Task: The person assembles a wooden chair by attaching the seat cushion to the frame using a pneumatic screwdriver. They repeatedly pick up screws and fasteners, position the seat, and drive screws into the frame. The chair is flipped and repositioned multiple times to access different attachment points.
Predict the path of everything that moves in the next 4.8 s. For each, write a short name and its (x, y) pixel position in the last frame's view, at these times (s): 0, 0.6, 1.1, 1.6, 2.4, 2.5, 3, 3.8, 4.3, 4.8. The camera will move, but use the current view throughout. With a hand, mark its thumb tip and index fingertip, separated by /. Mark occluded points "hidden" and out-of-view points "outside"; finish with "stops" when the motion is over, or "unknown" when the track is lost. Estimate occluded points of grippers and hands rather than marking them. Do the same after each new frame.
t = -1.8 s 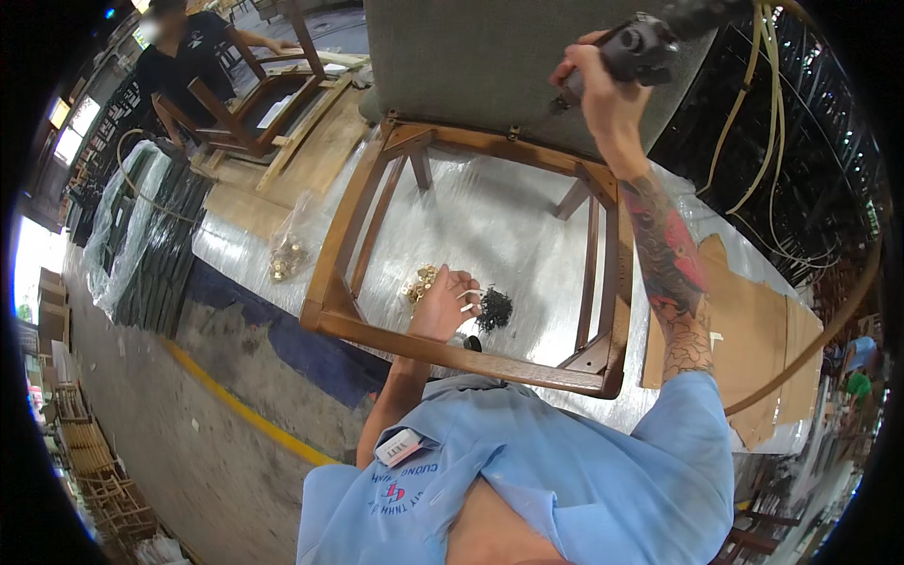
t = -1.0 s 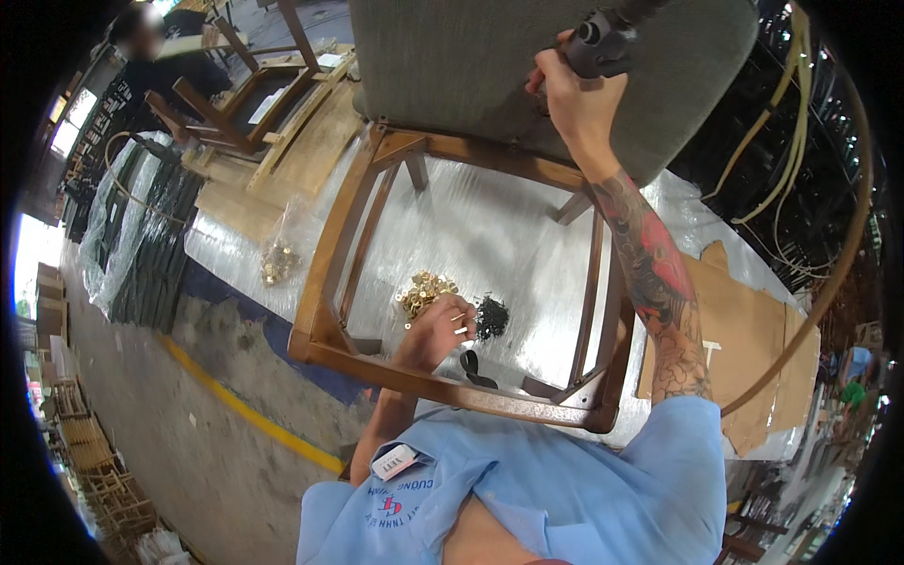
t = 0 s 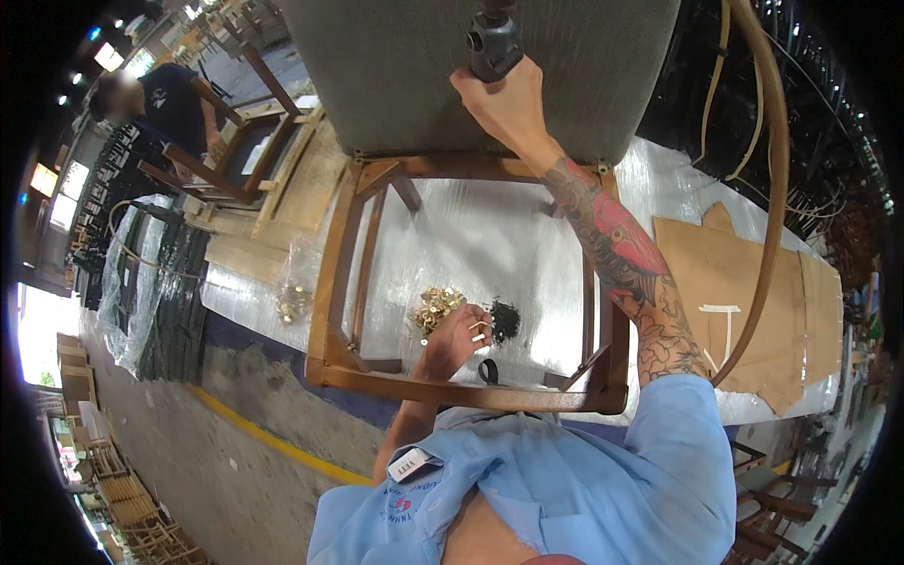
pneumatic screwdriver: (494, 45) (588, 61) (610, 223) (608, 304) stops
wooden chair with grey-green backrest: (477, 184) (477, 184) (477, 184) (428, 187) (171, 386) (200, 405) (290, 410) (437, 552) (253, 405) (253, 405)
left hand: (462, 304)/(478, 313) (389, 360)/(402, 364) (313, 255)/(326, 268) (306, 270)/(311, 279) (222, 471)/(233, 466) (247, 461)/(256, 455) (309, 427)/(313, 420) (472, 507)/(470, 501) (476, 397)/(473, 404) (448, 453)/(445, 455)
right hand: (458, 77)/(473, 66) (542, 80)/(542, 71) (665, 262)/(639, 261) (608, 226)/(591, 243) (132, 388)/(134, 378) (157, 401)/(157, 397) (239, 426)/(240, 426) (386, 516)/(387, 512) outside outside

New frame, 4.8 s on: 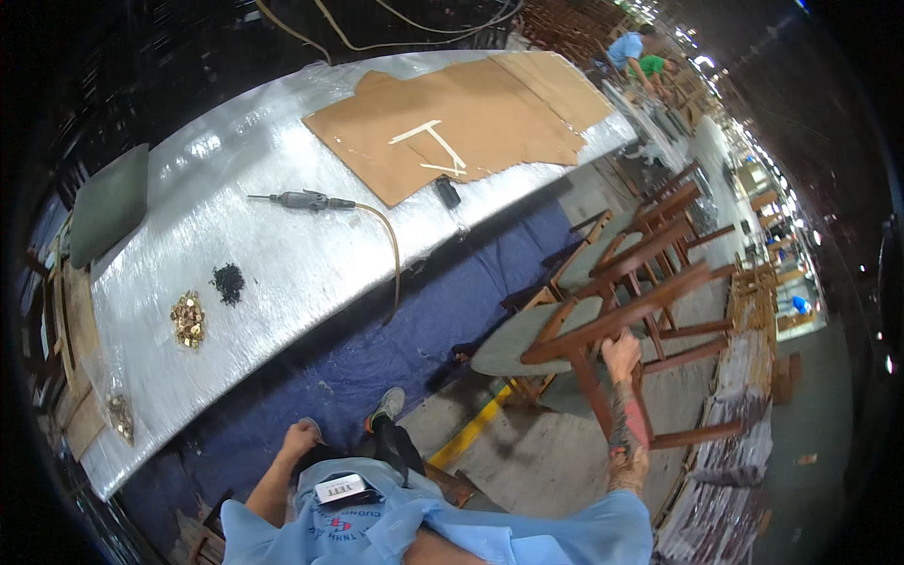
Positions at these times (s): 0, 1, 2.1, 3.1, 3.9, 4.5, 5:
wooden chair with grey-green backrest: (600, 346) hidden (163, 207) (160, 182) stops
small brass clip: hidden hidden hidden hidden (78, 261) (74, 233) (169, 137)
right hand: (613, 338)/(619, 334) (143, 15)/(154, 24) (263, 134)/(270, 139) (160, 176)/(164, 170) (83, 264)/(80, 254) (82, 234)/(83, 226) (166, 141)/(177, 140)

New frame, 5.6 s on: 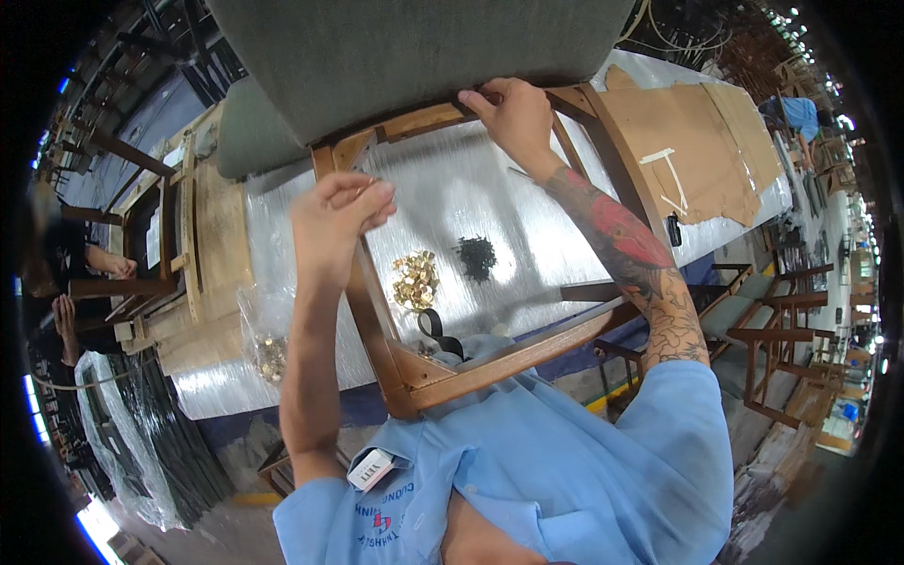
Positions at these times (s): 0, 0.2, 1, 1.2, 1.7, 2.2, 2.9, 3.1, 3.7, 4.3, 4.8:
pneumatic screwdriver: (564, 195) (564, 195) (564, 195) (564, 195) (564, 195) (564, 195) (557, 214) (553, 217) (566, 211) (714, 279) (673, 343)
small brass clip: (376, 181) (407, 160) (586, 89) (585, 84) (585, 81) (581, 89) stops
small brass clip: hidden hidden (307, 158) (306, 158) (323, 142) stops
handful of small black screws: hidden hidden hidden hidden hidden hidden (466, 250) (464, 259) (460, 262) (405, 313) (352, 364)
left hand: (380, 187)/(372, 181) (408, 170)/(400, 159) (300, 167)/(294, 164) (298, 168)/(295, 167) (315, 150)/(305, 158) (347, 336)/(319, 317) (481, 270)/(478, 254) (471, 256)/(468, 256) (451, 246)/(463, 253) (437, 370)/(447, 385) (342, 355)/(354, 354)
right hand: (466, 97)/(484, 99) (435, 159)/(430, 158) (588, 89)/(591, 89) (582, 86)/(587, 91) (583, 87)/(590, 96) (596, 177)/(598, 179) (568, 246)/(570, 236) (563, 249)/(564, 243) (570, 214)/(567, 234) (717, 283)/(693, 258) (706, 259)/(695, 222)

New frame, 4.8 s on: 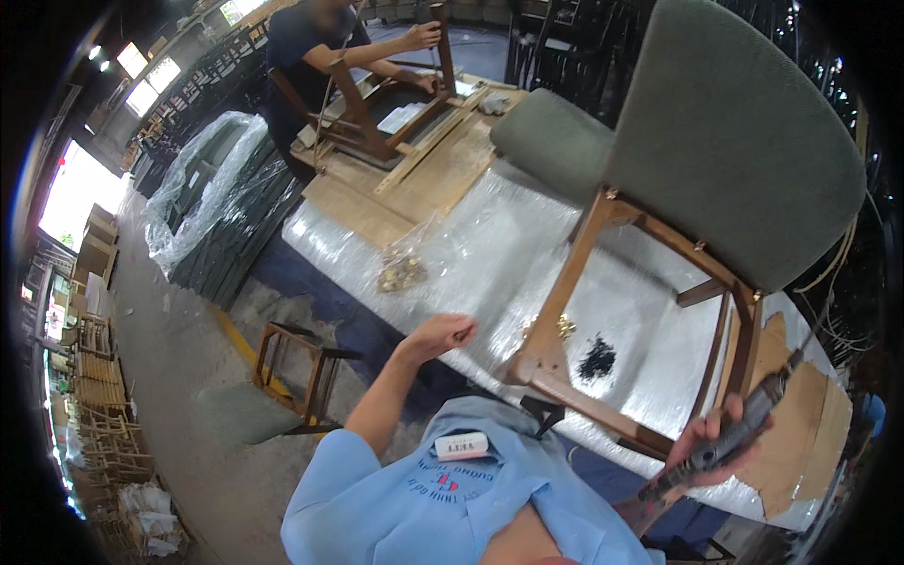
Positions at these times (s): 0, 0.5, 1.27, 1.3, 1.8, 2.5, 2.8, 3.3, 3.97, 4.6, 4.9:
pneumatic screwdriver: (734, 431) (453, 337) (419, 328) (417, 323) (413, 322) (429, 311) (456, 296) (583, 297) (583, 268) (591, 257) (590, 248)
handful of small black screws: (465, 332) (504, 248) (521, 218) (522, 216) (533, 212) (558, 211) (540, 247) hidden hidden hidden hidden
left hand: (467, 319)/(473, 328) (498, 219)/(507, 235) (513, 187)/(529, 208) (514, 186)/(531, 208) (517, 183)/(538, 205) (542, 185)/(563, 211) (538, 226)/(551, 228) (593, 204)/(583, 222) (613, 204)/(595, 218) (612, 203)/(588, 226) (611, 203)/(590, 227)
right hand: (756, 445)/(768, 412) (577, 367)/(547, 361) (576, 343)/(552, 357) (578, 342)/(555, 356) (589, 342)/(567, 352) (590, 347)/(567, 351) (598, 360)/(579, 357) (596, 343)/(571, 338) (601, 305)/(579, 312) (616, 270)/(594, 279) (615, 268)/(594, 277)

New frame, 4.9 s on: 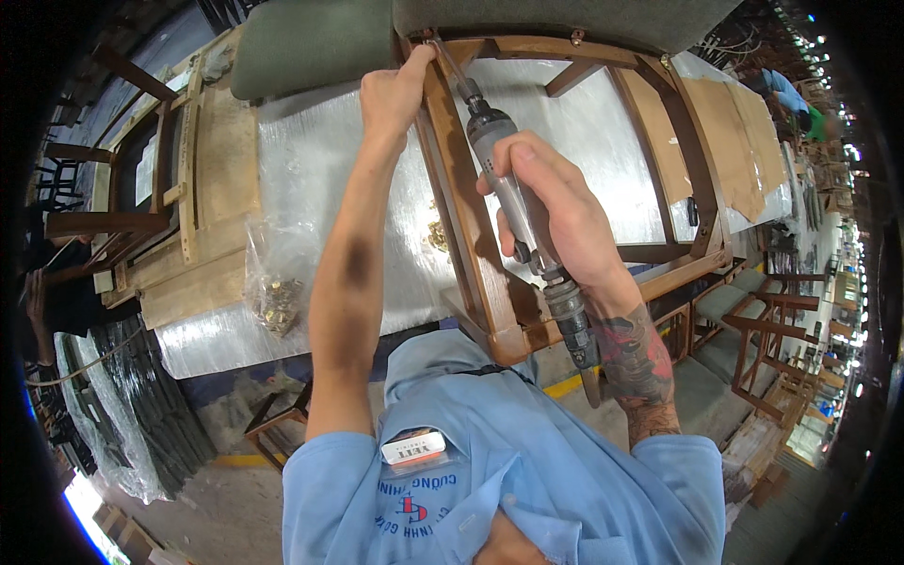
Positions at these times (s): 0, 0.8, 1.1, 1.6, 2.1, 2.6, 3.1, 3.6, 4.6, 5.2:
pneumatic screwdriver: (513, 184) (510, 172) (501, 176) (502, 168) (585, 209) (706, 237) (735, 225) (745, 224) (733, 207) (733, 209)
handful of small black screws: hidden hidden hidden hidden hidden (469, 70) (625, 74) (658, 78) hidden hidden
left hand: (429, 54)/(419, 97) (431, 49)/(425, 89) (432, 51)/(424, 92) (428, 48)/(424, 86) (337, 131)/(359, 136) (468, 24)/(475, 36) (635, 43)/(626, 71) (664, 56)/(658, 77) (647, 59)/(634, 54) (648, 54)/(630, 69)
right hand: (524, 146)/(498, 175) (537, 116)/(504, 135) (503, 120)/(478, 148) (500, 112)/(473, 132) (592, 166)/(560, 190) (718, 224)/(696, 242) (743, 222)/(722, 238) (752, 216)/(735, 228) (742, 200)/(724, 202) (743, 197)/(725, 200)

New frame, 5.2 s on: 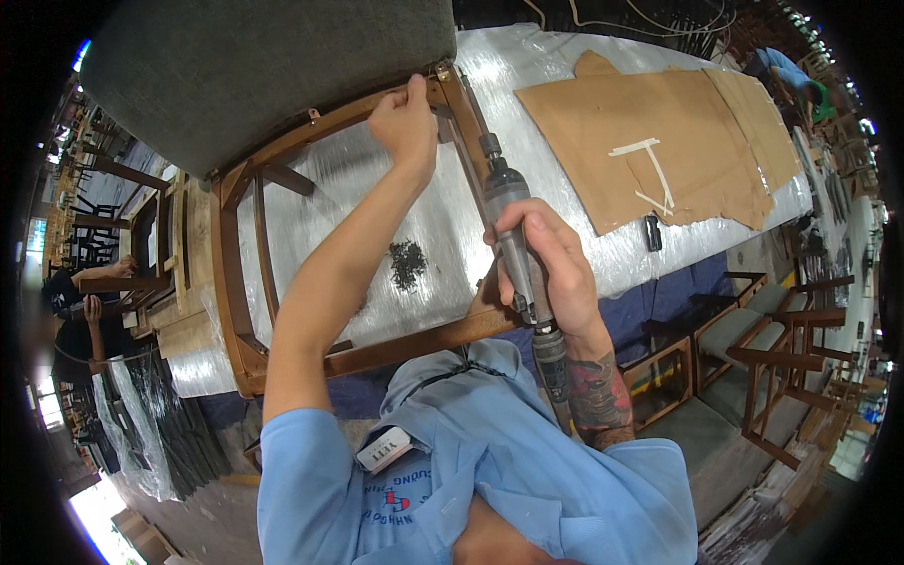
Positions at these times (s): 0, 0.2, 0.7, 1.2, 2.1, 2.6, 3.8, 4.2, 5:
pneumatic screwdriver: (516, 237) (516, 232) (510, 227) (488, 185) (483, 173) (480, 175) (399, 270) (408, 281) (397, 279)
small brass clip: (442, 71) (442, 71) (442, 73) (441, 72) (438, 71) (433, 73) (414, 77) stops
left hand: (428, 75)/(426, 100) (450, 89)/(444, 120) (451, 80)/(451, 103) (447, 80)/(447, 104) (450, 84)/(448, 106) (450, 84)/(449, 106) (324, 139)/(332, 142) (347, 158)/(350, 164) (319, 129)/(330, 156)
right hand: (533, 213)/(500, 227) (534, 210)/(502, 224) (524, 202)/(497, 221) (490, 145)/(474, 170) (489, 130)/(474, 156) (481, 125)/(467, 151) (384, 240)/(382, 260) (391, 249)/(387, 262) (391, 255)/(386, 273)

